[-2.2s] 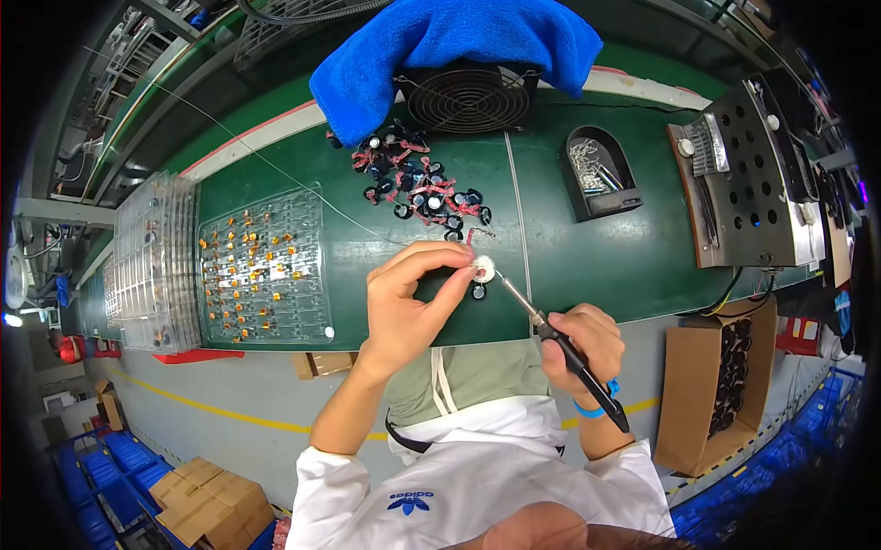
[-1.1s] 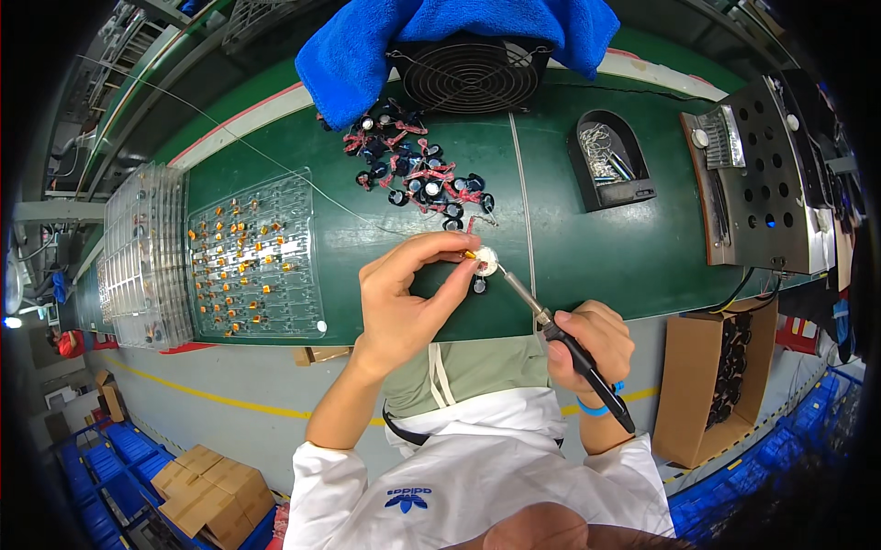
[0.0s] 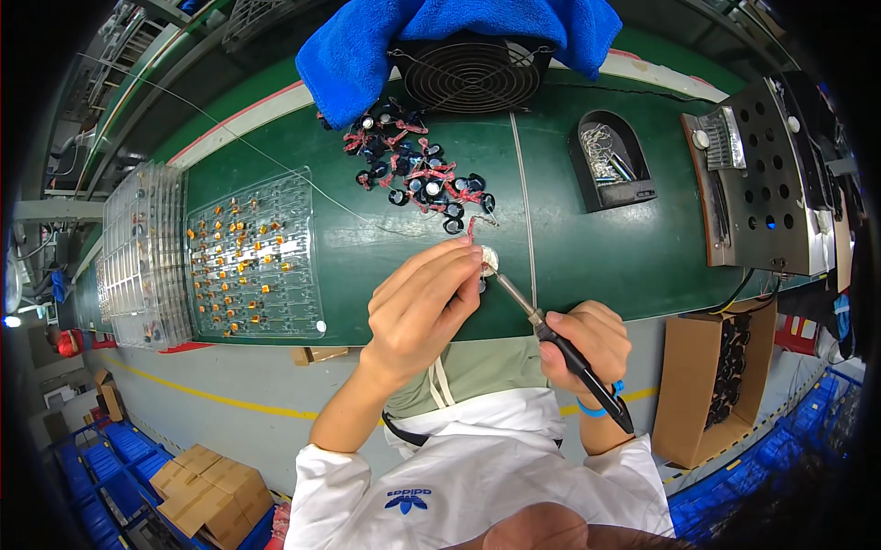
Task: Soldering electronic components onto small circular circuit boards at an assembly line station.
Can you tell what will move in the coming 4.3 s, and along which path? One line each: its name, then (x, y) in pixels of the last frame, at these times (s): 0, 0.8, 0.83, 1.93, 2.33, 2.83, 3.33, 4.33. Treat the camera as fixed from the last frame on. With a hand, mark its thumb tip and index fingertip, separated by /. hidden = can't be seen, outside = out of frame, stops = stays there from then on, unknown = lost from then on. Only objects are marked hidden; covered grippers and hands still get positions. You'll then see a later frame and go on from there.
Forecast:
soldering iron with black handle: hidden (561, 341) (563, 341) (583, 278) (584, 287) (571, 301) (567, 294) (551, 290)
black round component with red wires: (482, 283) (482, 285) (483, 284) (127, 266) hidden hidden hidden hidden
black round component with red wires: hidden hidden hidden hidden hidden (367, 175) (474, 282) (476, 283)
left hand: (468, 266)/(473, 255) (467, 266)/(473, 258) (468, 265)/(474, 257) (129, 257)/(117, 249) (174, 244)/(167, 227) (369, 190)/(365, 172) (454, 287)/(456, 249) (280, 250)/(277, 230)

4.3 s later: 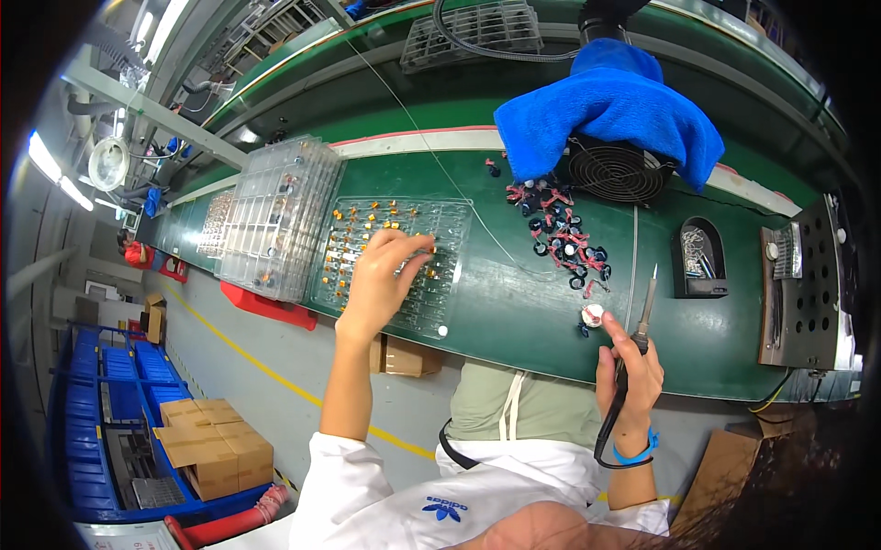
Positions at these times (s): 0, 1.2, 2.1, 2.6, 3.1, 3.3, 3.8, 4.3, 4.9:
soldering iron with black handle: (635, 352) (639, 344) (633, 389) (626, 392) (635, 390) (639, 390) (638, 390) (637, 391) (675, 372)
small orange circuit board: (432, 249) (573, 346) (580, 314) (580, 318) (580, 317) (581, 318) (582, 315) (580, 316) (585, 310)
left hand: (424, 259)/(429, 241) (570, 350)/(581, 333) (574, 318)/(585, 306) (573, 321)/(586, 308) (574, 321)/(585, 306) (576, 321)/(588, 306) (575, 319)/(588, 303) (573, 321)/(587, 305) (568, 312)/(572, 299)
right hand: (607, 347)/(617, 332) (589, 352)/(627, 318) (616, 395)/(637, 371) (610, 390)/(629, 369) (615, 394)/(637, 371) (620, 396)/(642, 373) (617, 395)/(640, 370) (616, 399)/(640, 372) (656, 377)/(679, 342)

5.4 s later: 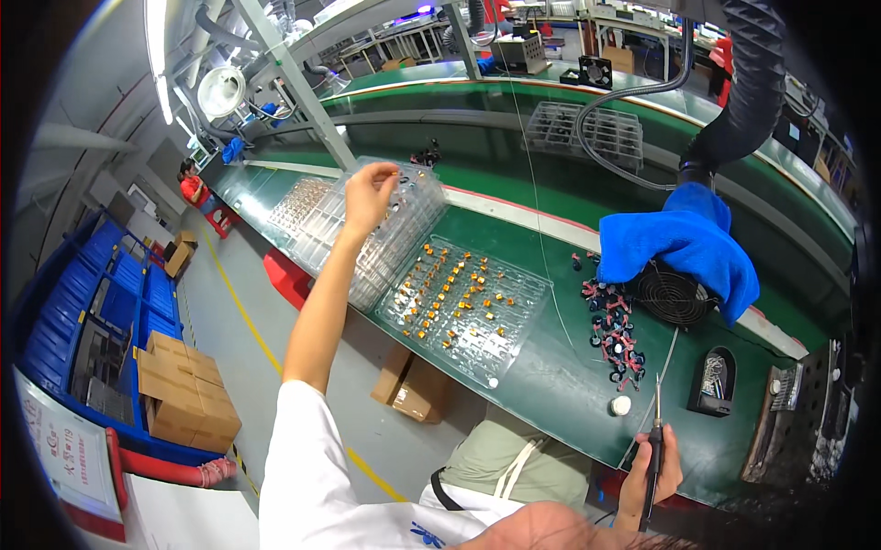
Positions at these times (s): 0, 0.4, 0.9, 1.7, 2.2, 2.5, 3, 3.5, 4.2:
soldering iron with black handle: (655, 447) (656, 443) (654, 447) (634, 435) (636, 440) (651, 447) (650, 477) (629, 476) (626, 476)
black round component with red wires: (577, 261) (577, 261) (581, 256) (602, 409) (612, 414) stops
small orange circuit board: hidden hidden hidden hidden hidden (511, 298) (599, 380) (612, 398) (612, 400)
left hand: (394, 178)/(394, 172) (481, 216)/(487, 207) (560, 263)/(572, 256) (602, 392)/(609, 380) (523, 326)/(532, 314) (503, 301)/(511, 289) (591, 387)/(603, 369) (604, 404)/(619, 388) (606, 404)/(619, 391)
right hand: (645, 443)/(667, 422) (644, 441)/(669, 417) (639, 444)/(662, 421) (619, 427)/(625, 423) (618, 430)/(625, 424) (627, 440)/(642, 431) (625, 492)/(659, 457) (616, 475)/(637, 461) (612, 473)/(634, 459)

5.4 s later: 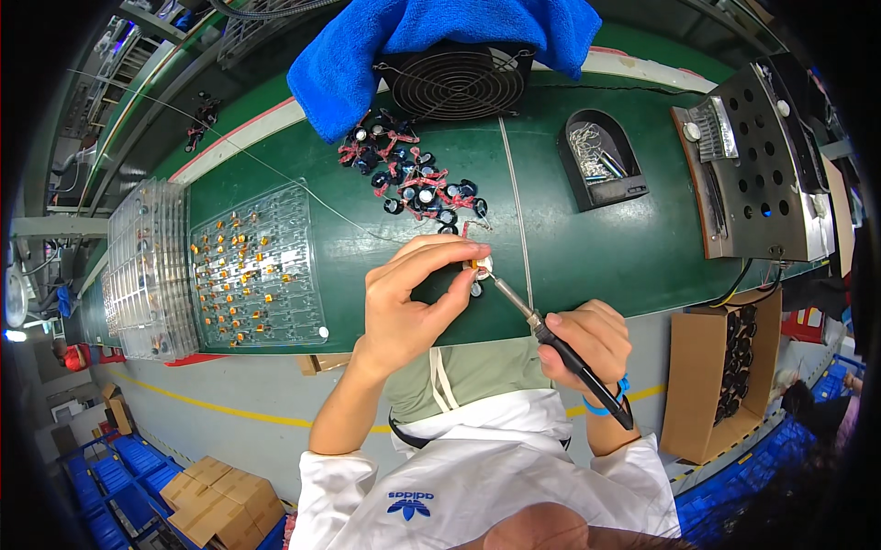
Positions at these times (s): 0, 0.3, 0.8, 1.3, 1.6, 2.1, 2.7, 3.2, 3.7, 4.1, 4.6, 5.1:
soldering iron with black handle: (553, 342) (553, 342) (553, 342) (552, 344) (552, 344) (554, 341) (552, 343) (562, 330) (627, 258) (600, 257) (610, 268) (609, 281)
black round component with red wires: (476, 287) (476, 287) (476, 287) (476, 287) (476, 287) (476, 287) (476, 287) (467, 286) (305, 273) (122, 245) hidden hidden
small orange circuit board: (475, 263) (474, 262) (474, 263) (475, 263) (475, 264) (477, 264) (481, 268) (472, 268) (192, 242) (115, 239) hidden hidden
bunch of black components with red wires: (201, 121) (201, 121) (201, 121) (201, 121) (201, 121) (201, 121) (201, 121) (201, 121) (201, 121) (201, 121) (201, 121) (247, 54)
left hand: (469, 273)/(477, 248) (466, 273)/(474, 248) (465, 271)/(474, 248) (466, 270)/(476, 246) (468, 271)/(479, 248) (469, 270)/(480, 247) (467, 273)/(476, 257) (461, 271)/(468, 254) (305, 263)/(294, 249) (116, 241)/(108, 235) (255, 120)/(225, 95) (297, 54)/(281, 54)

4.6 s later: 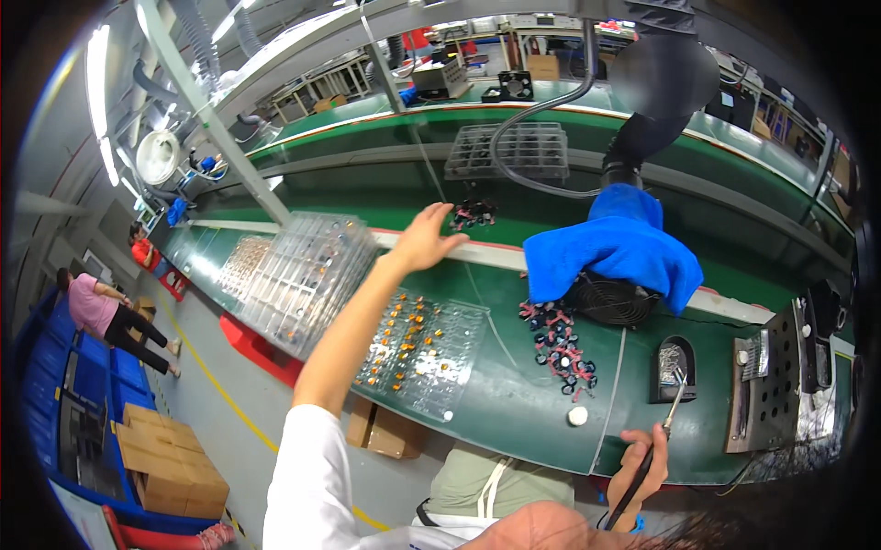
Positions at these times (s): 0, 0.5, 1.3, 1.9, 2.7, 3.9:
soldering iron with black handle: (655, 447) (652, 451) (648, 452) (643, 450) (583, 453) (603, 437)
bunch of black components with red wires: (472, 214) (480, 192) (440, 253) (519, 398) stops
left hand: (463, 240)/(448, 203) (501, 203)/(489, 193) (454, 233)/(454, 233) (527, 362)/(528, 349) (497, 494)/(504, 487) (514, 430)/(523, 422)
right hand: (637, 446)/(654, 423) (632, 456)/(651, 437) (629, 451)/(646, 434) (629, 447)/(641, 429) (557, 456)/(565, 443) (567, 434)/(575, 422)

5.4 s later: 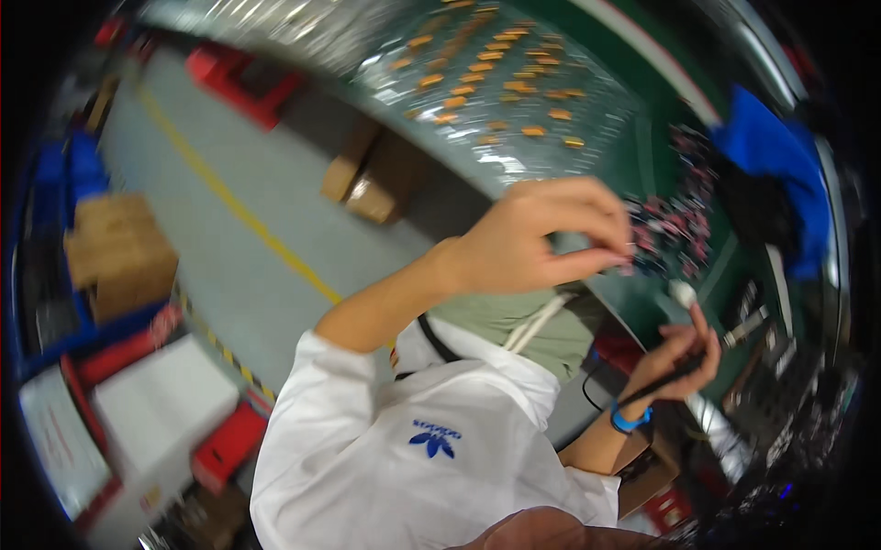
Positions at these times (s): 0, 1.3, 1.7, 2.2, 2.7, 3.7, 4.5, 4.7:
soldering iron with black handle: (699, 357) (665, 340) (685, 350) (689, 377) (665, 377) (669, 374) (697, 380) (674, 373)
small orange circuit board: hidden hidden (559, 141) (645, 245) (667, 278) (668, 282) stops
left hand: (607, 261)/(624, 252) (636, 300)/(657, 297) (540, 140)/(564, 132) (626, 239)/(645, 235) (659, 282)/(676, 273) stops
right hand: (690, 333)/(716, 330) (653, 323)/(662, 318) (667, 330)/(690, 331) (667, 375)/(697, 353) (659, 361)/(677, 353) (665, 369)/(673, 356) (688, 379)/(705, 363) (663, 370)/(681, 357)

